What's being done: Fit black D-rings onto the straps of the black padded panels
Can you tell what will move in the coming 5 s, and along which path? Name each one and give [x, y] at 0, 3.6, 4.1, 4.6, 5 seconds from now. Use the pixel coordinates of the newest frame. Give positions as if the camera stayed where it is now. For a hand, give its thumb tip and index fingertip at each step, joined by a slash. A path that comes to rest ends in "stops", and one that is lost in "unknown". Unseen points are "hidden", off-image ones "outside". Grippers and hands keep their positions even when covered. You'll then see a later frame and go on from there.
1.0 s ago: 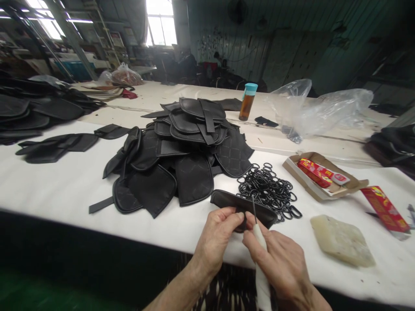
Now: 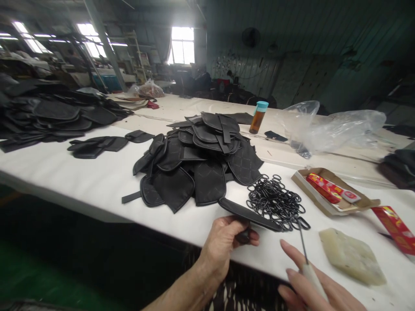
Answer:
white-handled awl: [313, 278] hidden hidden outside [313, 296]
black padded panel with strap: [248, 218] [112, 140] stops
black padded panel with strap: hidden [157, 164] [150, 152] [229, 230] [268, 273]
left hand: [250, 220]/[254, 227] [183, 176]/[181, 167] [140, 155]/[142, 153] [215, 214]/[218, 205] [265, 251]/[270, 253]

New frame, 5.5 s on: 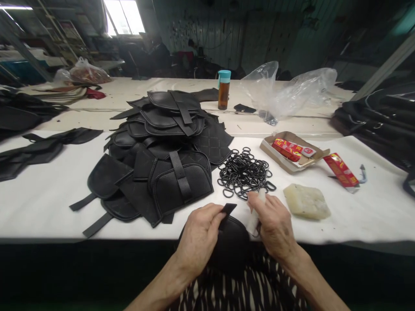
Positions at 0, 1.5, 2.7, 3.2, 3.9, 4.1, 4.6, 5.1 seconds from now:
white-handled awl: [256, 213] [251, 195] [260, 213] [249, 222] [260, 224] [252, 264] [242, 296] [242, 265]
black padded panel with strap: [227, 242] [224, 247] [220, 250] [223, 249] [223, 237] [210, 238] [209, 236] [214, 239]
black D-ring: hidden [236, 203] [226, 213] [225, 213] hidden hidden hidden hidden
left hand: [223, 213]/[224, 228] [225, 214]/[231, 220] [226, 212]/[233, 215] [226, 213]/[231, 213] [217, 219]/[215, 229] [210, 221]/[234, 255] [216, 233]/[226, 242] [209, 239]/[228, 248]
right hand: [255, 204]/[247, 200] [236, 194]/[239, 189] [237, 209]/[247, 200] [232, 217]/[240, 206] [236, 215]/[244, 208] [235, 251]/[225, 247] [231, 275]/[218, 270] [227, 254]/[230, 250]

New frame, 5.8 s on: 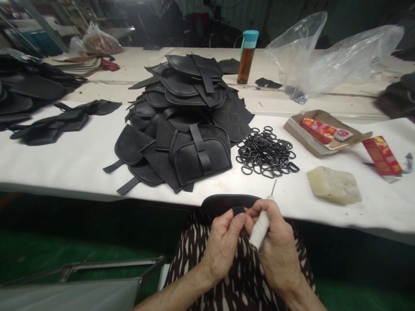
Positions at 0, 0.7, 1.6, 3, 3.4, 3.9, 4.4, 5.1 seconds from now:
white-handled awl: [261, 226] [274, 216] [269, 218] hidden outside outside outside hidden
black padded panel with strap: [232, 207] [235, 212] [234, 212] [238, 199] [238, 193] [244, 176] [243, 177] [246, 179]
black D-ring: hidden [236, 237] [232, 232] [236, 217] [237, 212] [244, 191] [242, 192] [246, 194]
left hand: [243, 213]/[248, 230] [238, 212]/[250, 226] [236, 210]/[244, 222] [239, 196]/[241, 204] [241, 195]/[244, 200] [243, 181]/[250, 179] [236, 182]/[246, 180] [241, 183]/[249, 184]
right hand: [246, 217]/[250, 215] [255, 203]/[258, 200] [250, 205]/[255, 202] unknown

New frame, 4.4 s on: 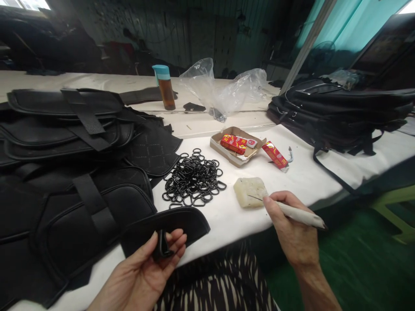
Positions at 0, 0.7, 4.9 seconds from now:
black padded panel with strap: [166, 230] [178, 228] outside
left hand: [161, 239]/[166, 236] [163, 241]/[169, 241] outside

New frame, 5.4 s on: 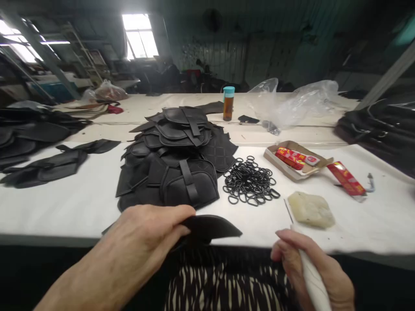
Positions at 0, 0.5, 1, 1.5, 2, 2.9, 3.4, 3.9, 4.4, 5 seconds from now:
white-handled awl: [311, 276] [246, 217] [232, 212] [249, 210] [246, 214] [243, 223] [237, 232] [237, 233] [242, 219] [250, 251]
black padded panel with strap: [157, 204] [217, 236] [220, 241] [225, 247] [226, 249] [223, 250] [221, 246] [219, 245] [225, 251] [215, 223]
black D-ring: hidden [234, 199] [235, 198] [236, 197] [231, 197] [231, 201] [227, 205] [222, 209] [224, 212] hidden
right hand: [279, 243]/[276, 233] [243, 206]/[237, 206] [232, 202]/[229, 207] [246, 201]/[240, 198] [242, 203]/[236, 200] [244, 212]/[234, 207] [236, 219]/[228, 220] [234, 220]/[227, 219] [229, 212]/[235, 207] [238, 231]/[232, 228]

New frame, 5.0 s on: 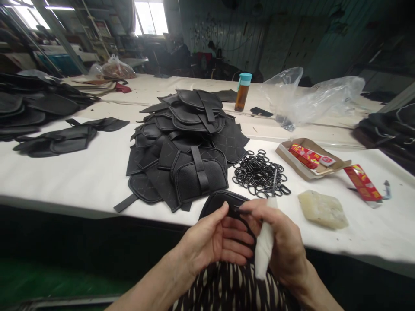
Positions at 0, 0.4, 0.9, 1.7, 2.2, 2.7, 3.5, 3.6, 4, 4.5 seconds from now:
white-handled awl: [265, 240] [246, 281] [260, 252] [259, 247] [258, 247] [279, 243] [270, 240] [270, 239] [295, 240] [396, 282]
black padded panel with strap: [227, 210] [234, 215] [234, 218] [231, 217] [231, 218] [233, 219] [235, 220] [235, 221] [238, 223] [244, 209]
black D-ring: hidden hidden hidden hidden hidden [236, 241] [235, 245] [236, 245] [233, 241] [242, 230]
left hand: [228, 202]/[244, 229] [240, 214]/[241, 221] [242, 220]/[248, 223] [240, 224]/[248, 227] [240, 225]/[246, 229] [239, 220]/[247, 227] [239, 219]/[244, 228] [239, 219]/[243, 228] [237, 218]/[238, 225] [246, 208]/[249, 220]
right hand: [253, 220]/[248, 217] [243, 256]/[233, 273] [247, 233]/[249, 227] [247, 230]/[250, 227] [245, 229]/[249, 229] [261, 229]/[266, 222] [254, 219]/[259, 218] [254, 220]/[259, 217] [271, 224]/[281, 217] [347, 260]/[347, 245]

